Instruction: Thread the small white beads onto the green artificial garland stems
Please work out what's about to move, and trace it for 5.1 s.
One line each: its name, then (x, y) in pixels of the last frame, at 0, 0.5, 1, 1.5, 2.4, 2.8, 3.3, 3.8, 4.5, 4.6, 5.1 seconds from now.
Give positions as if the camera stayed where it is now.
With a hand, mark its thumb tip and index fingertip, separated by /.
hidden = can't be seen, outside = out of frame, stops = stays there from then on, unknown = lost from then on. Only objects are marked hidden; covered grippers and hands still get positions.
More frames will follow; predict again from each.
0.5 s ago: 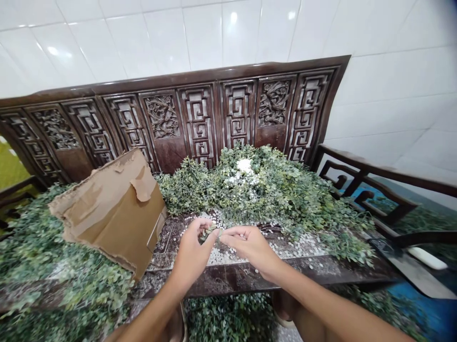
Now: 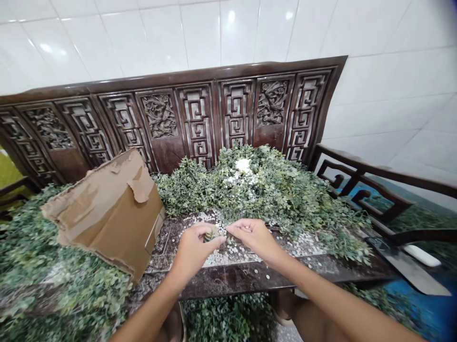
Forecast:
green artificial leaf sprig: (214, 235) (219, 240) (224, 242) (225, 234) (231, 226) (224, 249) (221, 251) (227, 253) (225, 258) stops
left hand: (224, 238)/(221, 239) (227, 244)/(233, 242) (220, 235)/(220, 234) (222, 248)/(219, 242) (213, 229)/(209, 240) (209, 222)/(209, 231) (207, 226)/(206, 229) (213, 234)/(215, 233) (218, 239)/(218, 254) stops
right hand: (227, 229)/(227, 234) (223, 235)/(225, 238) (224, 231)/(227, 236) (229, 225)/(234, 231) (236, 218)/(248, 224) (227, 243)/(235, 246) (223, 247)/(229, 251) (231, 235)/(228, 232) (223, 238)/(220, 241) (222, 237)/(221, 243) (221, 235)/(224, 242)

